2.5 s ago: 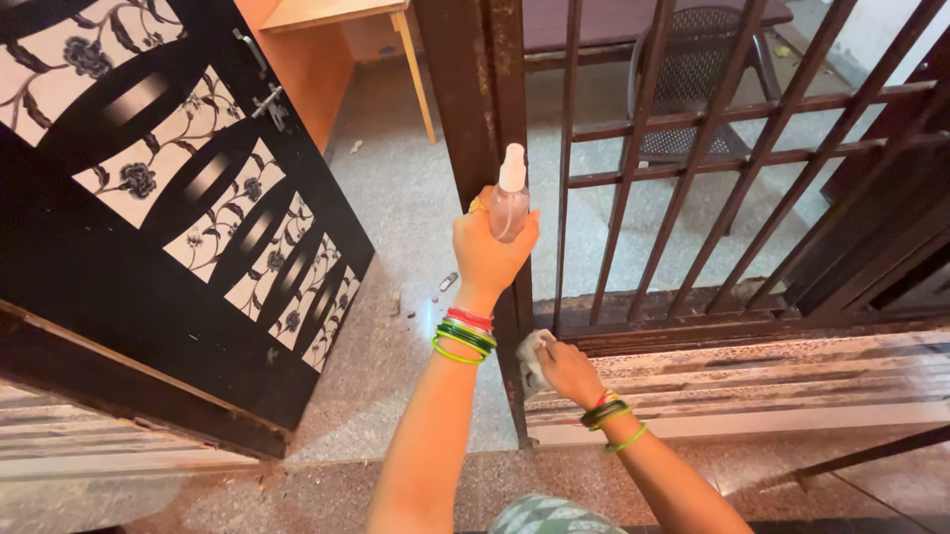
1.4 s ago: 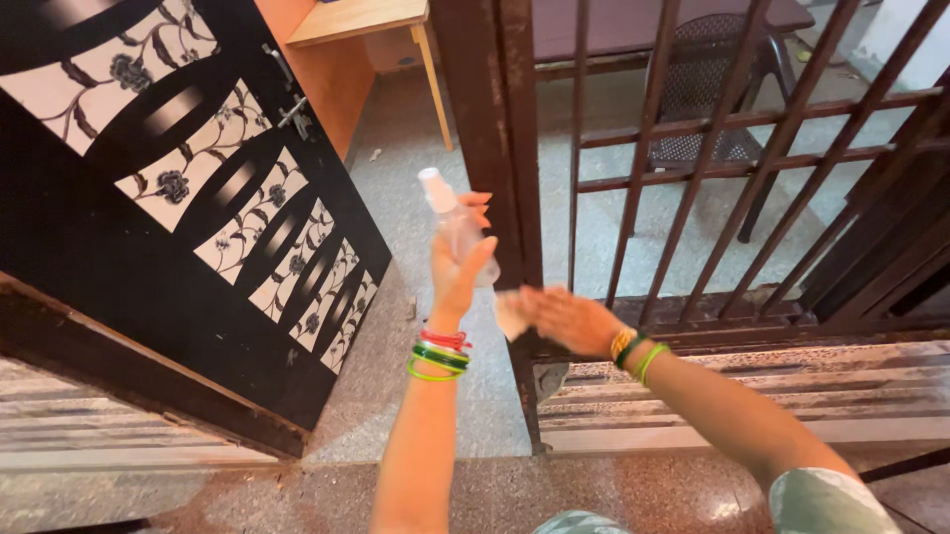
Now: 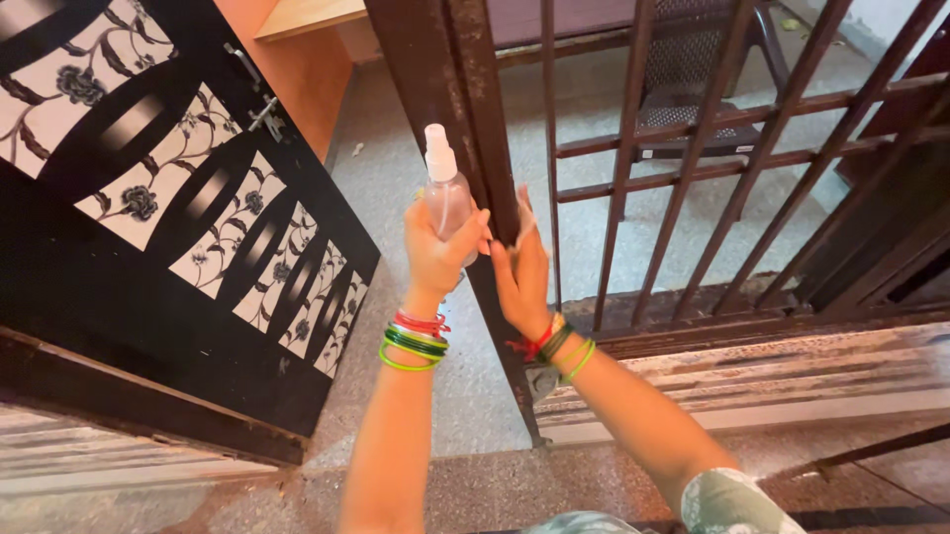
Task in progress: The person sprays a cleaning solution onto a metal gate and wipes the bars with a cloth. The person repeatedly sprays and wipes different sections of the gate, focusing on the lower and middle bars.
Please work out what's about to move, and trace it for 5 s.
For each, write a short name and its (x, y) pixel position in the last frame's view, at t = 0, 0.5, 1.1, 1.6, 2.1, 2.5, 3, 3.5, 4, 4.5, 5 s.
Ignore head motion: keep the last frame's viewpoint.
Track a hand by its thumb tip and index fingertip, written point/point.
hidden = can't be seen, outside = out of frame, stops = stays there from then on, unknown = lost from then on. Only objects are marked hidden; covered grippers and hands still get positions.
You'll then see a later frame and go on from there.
clear spray bottle with white nozzle: (448, 197) (449, 200) (462, 193) (460, 195) (456, 194) (453, 198) (448, 194) (514, 166) (479, 168) (471, 173) (470, 175)
small white cloth: (524, 212) (550, 337) (575, 244) (548, 221) (556, 324) (598, 280) (588, 287) (658, 321) (652, 239) (699, 318) (712, 220)
left hand: (482, 214)/(474, 210) (482, 216)/(471, 212) (496, 211)/(480, 204) (494, 211)/(479, 205) (490, 209)/(478, 208) (490, 207)/(480, 205) (486, 197)/(466, 197) (558, 177)/(533, 167) (517, 178)/(502, 171) (508, 186)/(494, 175) (509, 184)/(494, 173)
right hand: (502, 237)/(520, 191) (561, 336)/(559, 309) (557, 258)/(569, 233) (548, 235)/(543, 220) (560, 328)/(553, 313) (620, 270)/(607, 255) (581, 281)/(584, 287) (669, 329)/(666, 312) (640, 234)/(637, 239) (720, 318)/(700, 304) (702, 223)/(682, 222)

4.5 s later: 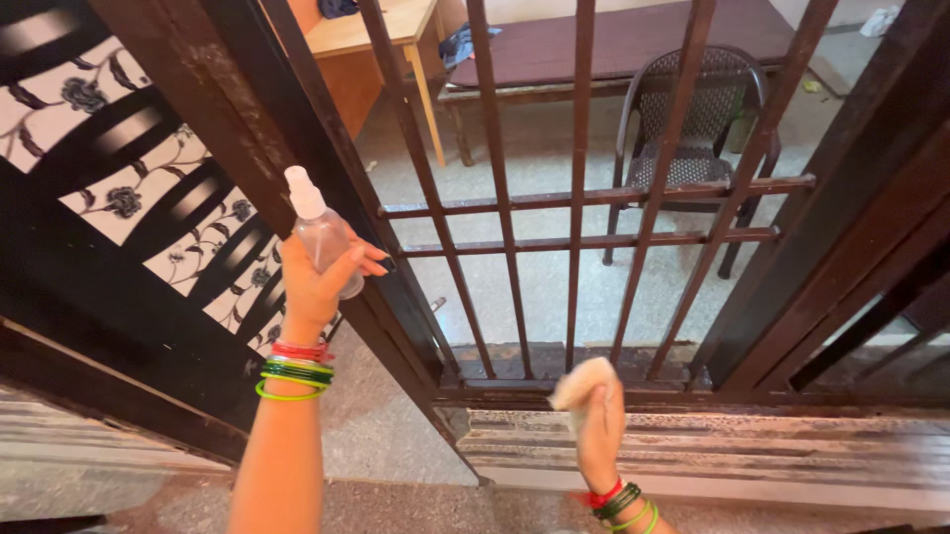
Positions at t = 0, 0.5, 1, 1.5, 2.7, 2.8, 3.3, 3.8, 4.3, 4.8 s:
small white cloth: (582, 384) (589, 292) (586, 288) (549, 347) (714, 332) (665, 308) (629, 287) (600, 368) (686, 341) (697, 272)
right hand: (599, 387)/(588, 370) (577, 294)/(564, 291) (556, 318)/(569, 274) (560, 371)/(545, 339) (703, 354)/(736, 321) (638, 322)/(661, 293) (621, 276)/(613, 282) (613, 364)/(605, 355) (699, 337)/(691, 324) (689, 257)/(688, 256)

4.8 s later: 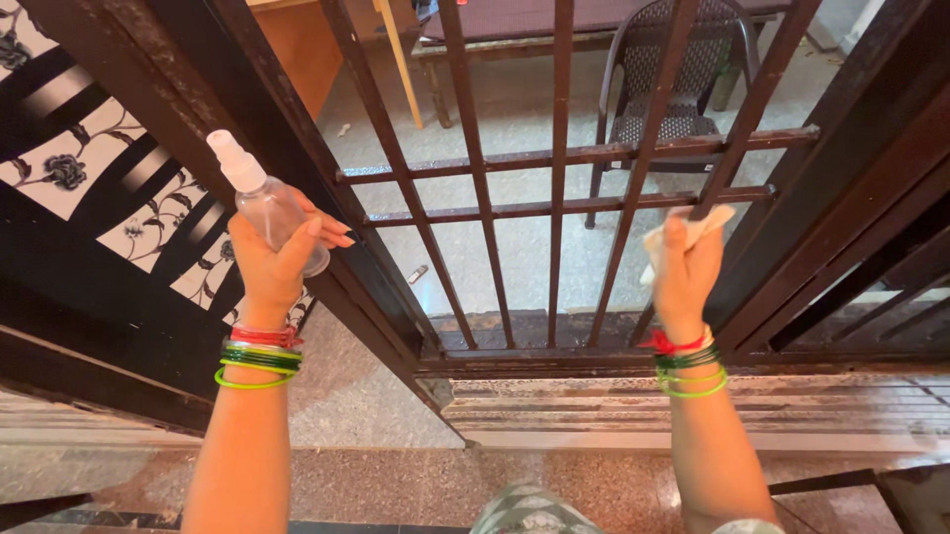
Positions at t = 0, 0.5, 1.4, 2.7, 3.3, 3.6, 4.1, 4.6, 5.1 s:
small white cloth: (686, 234) (652, 331) (676, 318) (725, 345) (679, 323) (685, 357) (676, 358) (521, 342) (513, 340)
right hand: (678, 218)/(677, 217) (645, 320)/(629, 323) (667, 300)/(669, 295) (743, 380)/(750, 381) (672, 362)/(676, 333) (674, 385)/(676, 350) (655, 391)/(664, 373) (510, 397)/(520, 361) (491, 384)/(504, 359)

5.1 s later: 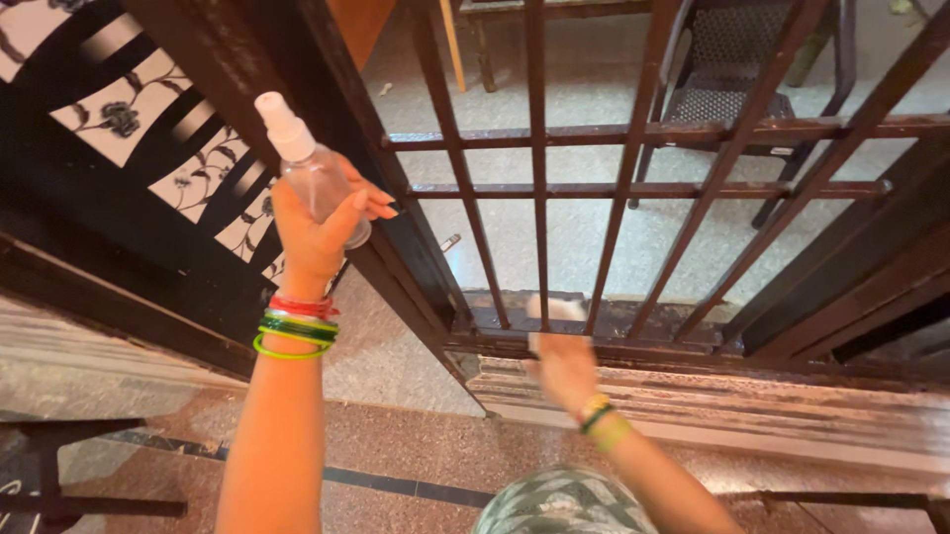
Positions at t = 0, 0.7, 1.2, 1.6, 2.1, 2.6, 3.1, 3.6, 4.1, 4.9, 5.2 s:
clear spray bottle with white nozzle: (312, 172) (306, 182) (326, 186) (356, 186) (357, 181) (341, 171) (379, 210) (515, 203) (501, 189) (508, 180) (516, 176)
small white cloth: (552, 317) (501, 307) (599, 326) (509, 323) (647, 333) (512, 311) (676, 329) outside outside (763, 313) outside
left hand: (361, 189)/(352, 174) (358, 196)/(346, 176) (369, 204)/(357, 182) (397, 211)/(388, 211) (395, 208)/(384, 197) (386, 191)/(373, 175) (421, 202)/(392, 186) (558, 210)/(525, 166) (543, 199)/(506, 163) (550, 193)/(515, 153) (557, 193)/(524, 150)
right hand: (526, 360)/(541, 335) (481, 350)/(481, 304) (587, 383)/(582, 334) (539, 363)/(503, 341) (655, 359)/(648, 337) (519, 344)/(511, 324) (683, 361)/(674, 337) outside (923, 178)/outside (748, 351)/(757, 332) (936, 196)/outside

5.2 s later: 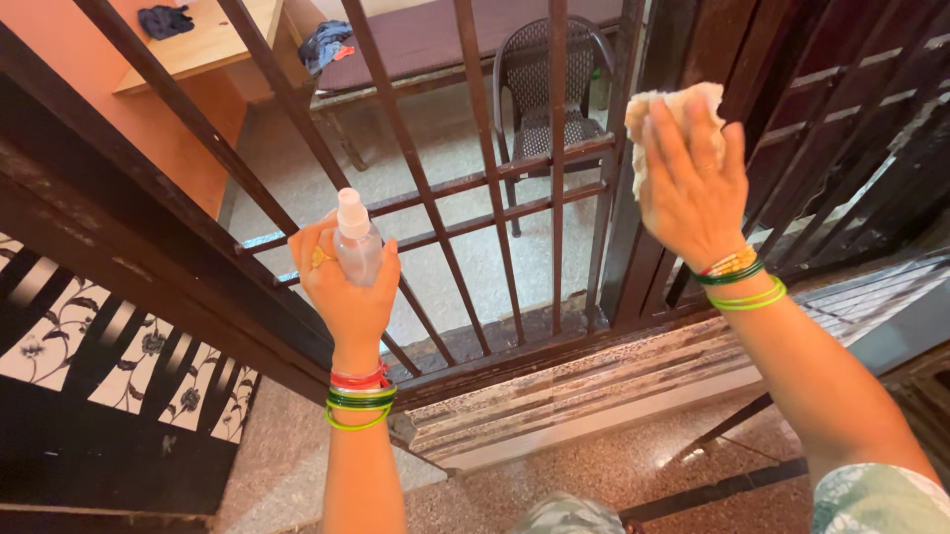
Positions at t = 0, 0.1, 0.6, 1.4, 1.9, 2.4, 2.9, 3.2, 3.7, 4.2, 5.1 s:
clear spray bottle with white nozzle: (356, 240) (356, 244) (361, 240) (342, 248) (348, 256) (349, 253) (354, 250) (350, 251) (342, 259) (341, 258) (335, 253)
small white cloth: (671, 122) (647, 180) (631, 207) (635, 309) (660, 48) (603, 305) (657, 88) (658, 40) (605, 275) (631, 172) (601, 300)
left hand: (394, 244)/(356, 219) (393, 245)/(356, 222) (395, 247)/(359, 222) (383, 250)/(346, 237) (388, 251)/(351, 235) (386, 252)/(352, 234) (390, 251)/(355, 233) (388, 251)/(348, 225) (384, 253)/(346, 238) (382, 254)/(345, 238) (382, 248)/(328, 236)
right hand: (648, 177)/(645, 132) (624, 233)/(624, 191) (626, 255)/(625, 225) (608, 306)/(664, 288) (648, 66)/outside (611, 332)/(601, 310) (654, 134)/(649, 112) (654, 59)/(647, 13) (618, 298)/(598, 290) (646, 168)/(612, 180) (621, 323)/(601, 313)

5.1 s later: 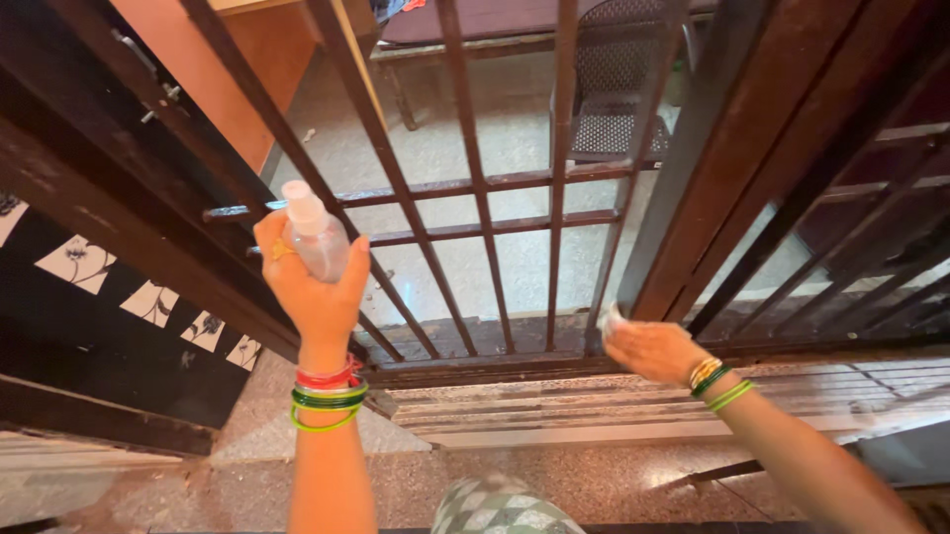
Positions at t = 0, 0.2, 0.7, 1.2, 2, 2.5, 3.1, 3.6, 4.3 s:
clear spray bottle with white nozzle: (315, 236) (305, 236) (310, 233) (307, 233) (316, 234) (337, 235) (346, 240) (347, 234) (346, 228)
small white cloth: (612, 322) (678, 254) (615, 342) (623, 357) (596, 255) (565, 338) (540, 337) (513, 244) (470, 267)
left hand: (367, 238)/(311, 216) (362, 232)/(301, 209) (367, 234)/(311, 208) (360, 233)/(312, 205) (365, 238)/(312, 217) (374, 244)/(336, 216) (373, 257)/(338, 212) (371, 256)/(349, 231) (368, 263)/(341, 216)
right hand: (628, 352)/(608, 336) (647, 289)/(635, 267) (625, 353)/(601, 330) (619, 367)/(596, 346) (593, 251)/(596, 225) (574, 345)/(549, 335) (537, 335)/(544, 332) (486, 243)/(498, 248) (454, 271)/(467, 252)

